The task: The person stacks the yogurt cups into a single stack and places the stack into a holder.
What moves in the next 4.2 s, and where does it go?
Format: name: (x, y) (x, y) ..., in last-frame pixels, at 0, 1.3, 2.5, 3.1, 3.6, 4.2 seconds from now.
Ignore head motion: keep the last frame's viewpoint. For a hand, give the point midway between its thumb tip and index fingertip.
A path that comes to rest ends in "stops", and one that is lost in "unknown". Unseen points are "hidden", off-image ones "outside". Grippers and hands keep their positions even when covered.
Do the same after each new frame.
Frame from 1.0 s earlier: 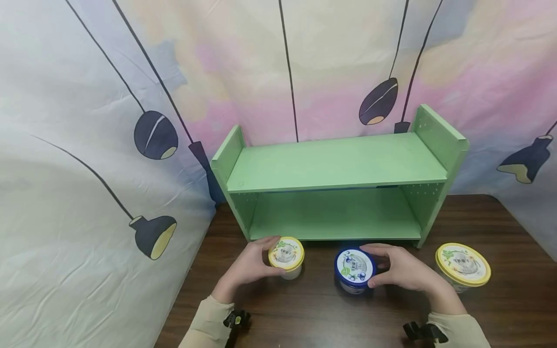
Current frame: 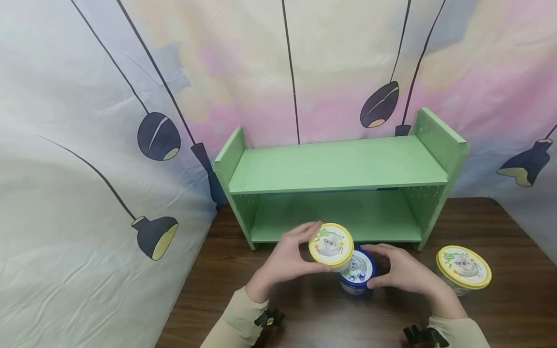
yogurt cup with yellow lid: (332, 247) (355, 252) stops
left hand: (320, 246) (344, 247) (340, 247) stops

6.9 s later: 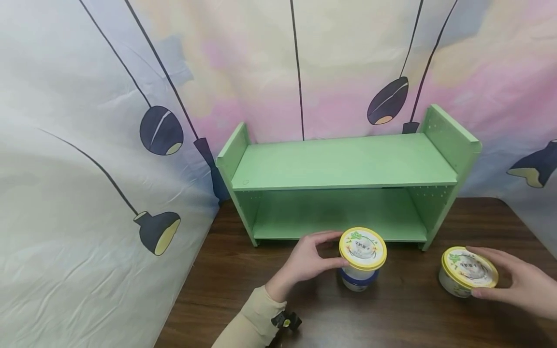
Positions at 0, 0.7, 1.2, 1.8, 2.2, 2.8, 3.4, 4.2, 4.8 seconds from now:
yogurt cup with yellow lid: (466, 272) (467, 272) (465, 273) (446, 257) (436, 242) (399, 227) (372, 232) (367, 233) (367, 234)
right hand: (465, 268) (464, 269) (466, 269) (445, 255) (435, 241) (397, 226) (367, 227) (363, 227) (371, 226)

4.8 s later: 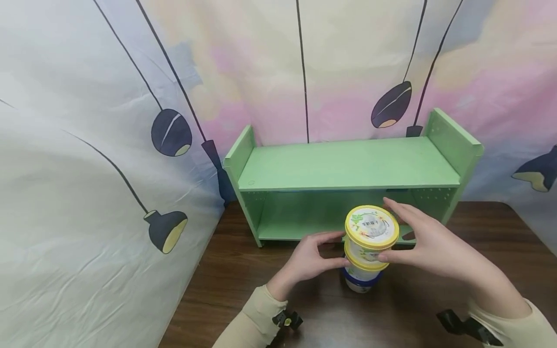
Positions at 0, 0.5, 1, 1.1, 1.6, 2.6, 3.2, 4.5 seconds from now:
left hand: (341, 247) (274, 201) (228, 175) (228, 175) (228, 178) stops
right hand: (374, 226) (391, 246) (386, 259) (385, 261) (381, 265) (361, 273) stops

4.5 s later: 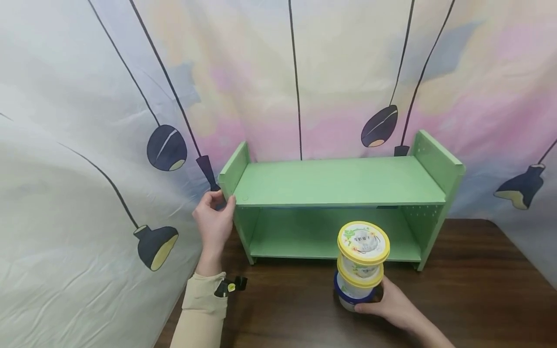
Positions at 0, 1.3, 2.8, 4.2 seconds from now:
yogurt cup with yellow lid: (359, 280) (360, 281) (351, 258) (327, 180)
yogurt cup with blue lid: (354, 299) (354, 300) (347, 279) (323, 212)
yogurt cup with yellow lid: (363, 249) (364, 251) (351, 224) (327, 132)
right hand: (351, 289) (351, 289) (343, 267) (320, 198)

